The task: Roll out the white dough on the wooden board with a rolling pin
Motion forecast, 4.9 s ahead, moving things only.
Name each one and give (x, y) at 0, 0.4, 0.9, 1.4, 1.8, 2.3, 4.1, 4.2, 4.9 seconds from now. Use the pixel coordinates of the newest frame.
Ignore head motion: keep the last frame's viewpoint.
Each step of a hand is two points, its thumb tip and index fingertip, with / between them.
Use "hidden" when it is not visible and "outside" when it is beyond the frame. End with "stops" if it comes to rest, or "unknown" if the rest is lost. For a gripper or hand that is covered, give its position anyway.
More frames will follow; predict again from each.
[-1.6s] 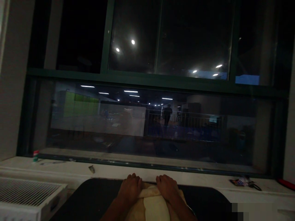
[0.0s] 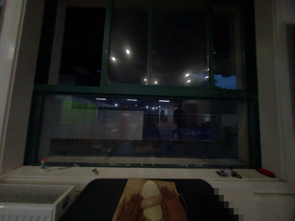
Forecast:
wooden rolling pin: (151, 202) (149, 194) (147, 186) (147, 184) (146, 188) (147, 198) (149, 196) (149, 198) (147, 215)
right hand: (161, 200)/(158, 192) (156, 182)/(154, 184) (151, 170)/(155, 177) (152, 170)/(155, 175) (154, 178)/(154, 181) (155, 203)/(153, 191) (155, 180)/(155, 182) (155, 182)/(154, 184) (157, 212)/(158, 199)

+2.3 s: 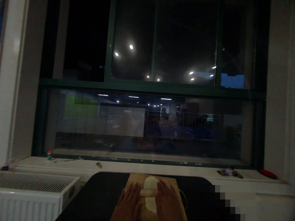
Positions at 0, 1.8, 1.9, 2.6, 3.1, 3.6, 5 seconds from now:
wooden rolling pin: (149, 193) (151, 191) (151, 192) (149, 209) (150, 198) (150, 189) (149, 188)
left hand: (141, 204)/(142, 189) (143, 179)/(144, 175) (143, 182)/(144, 177) (144, 212)/(144, 196) (144, 193)/(146, 187) (144, 174)/(145, 174) unknown
right hand: (157, 197)/(155, 186) (157, 176)/(157, 178) (157, 178)/(156, 180) (159, 206)/(159, 194) (157, 186)/(157, 183) (154, 172)/(156, 176) (154, 172)/(155, 175)

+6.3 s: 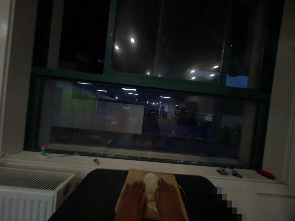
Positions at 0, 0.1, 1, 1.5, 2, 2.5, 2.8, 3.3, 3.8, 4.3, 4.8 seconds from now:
wooden rolling pin: (149, 197) (149, 198) (150, 203) (150, 204) (149, 199) (149, 193) (148, 189) (147, 183) (147, 181) (147, 187) (148, 198)
left hand: (146, 196)/(146, 186) (146, 199)/(147, 187) (145, 214)/(147, 196) (147, 215)/(147, 197) (148, 204)/(146, 189) (146, 188)/(146, 183) (146, 181)/(146, 178) (146, 168)/(144, 171) (144, 166)/(142, 170) (143, 176)/(144, 173) (146, 200)/(145, 187)
right hand: (158, 190)/(157, 182) (159, 191)/(157, 183) (160, 203)/(156, 189) (160, 203)/(157, 190) (159, 193)/(157, 184) (156, 181)/(155, 178) (155, 175)/(154, 175) (152, 165)/(154, 170) (152, 166)/(153, 169) (154, 174)/(154, 173) (156, 192)/(154, 183)

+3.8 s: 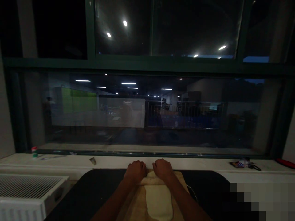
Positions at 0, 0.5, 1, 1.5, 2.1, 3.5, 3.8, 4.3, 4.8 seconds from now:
wooden rolling pin: (149, 181) (150, 189) (151, 205) (151, 220) (151, 190) (151, 180) (151, 177) (151, 173) (151, 172)
left hand: (145, 164)/(144, 169) (145, 177)/(146, 172) (148, 209)/(147, 190) (153, 220)/(149, 195) (148, 182)/(151, 176) (148, 169)/(148, 172) (147, 166)/(147, 167) (151, 158)/(148, 165) (151, 157)/(147, 165)
right hand: (155, 163)/(157, 165) (158, 173)/(157, 171) (161, 197)/(158, 185) (157, 206)/(157, 188) (155, 174)/(155, 167) (154, 170)/(155, 172) (155, 166)/(155, 168) (153, 161)/(156, 164) (152, 160)/(156, 163)

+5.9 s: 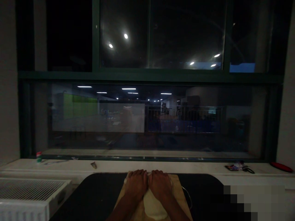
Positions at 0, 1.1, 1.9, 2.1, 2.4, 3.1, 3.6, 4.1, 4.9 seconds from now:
wooden rolling pin: (148, 182) (147, 188) (149, 196) (150, 202) (149, 204) (151, 186) (151, 184) (152, 193) (152, 209)
left hand: (146, 174)/(148, 173) (145, 184)/(148, 180) (145, 212)/(148, 192) (143, 212)/(148, 201) (139, 201)/(144, 205) (146, 177)/(147, 173) (145, 170)/(144, 171) (144, 185)/(145, 179) outside/(146, 200)
right hand: (152, 174)/(152, 175) (151, 183)/(150, 175) (158, 186)/(158, 179) (159, 194)/(158, 184) (160, 202)/(158, 190) (158, 172)/(159, 175) (159, 169)/(160, 171) (161, 184)/(160, 178) (164, 211)/(163, 194)

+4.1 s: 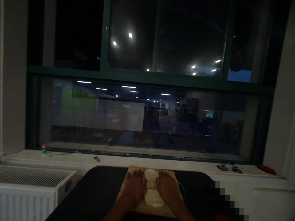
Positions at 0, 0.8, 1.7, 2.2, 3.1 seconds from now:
wooden rolling pin: (151, 185) (151, 197) (149, 175) (149, 174) (149, 171)
left hand: (145, 178)/(145, 173) (144, 207)/(146, 190) (146, 161)/(143, 164) (146, 164)/(144, 168) (145, 165)/(144, 165)
right hand: (159, 178)/(159, 173) (162, 199)/(161, 186) (154, 158)/(157, 166) stops

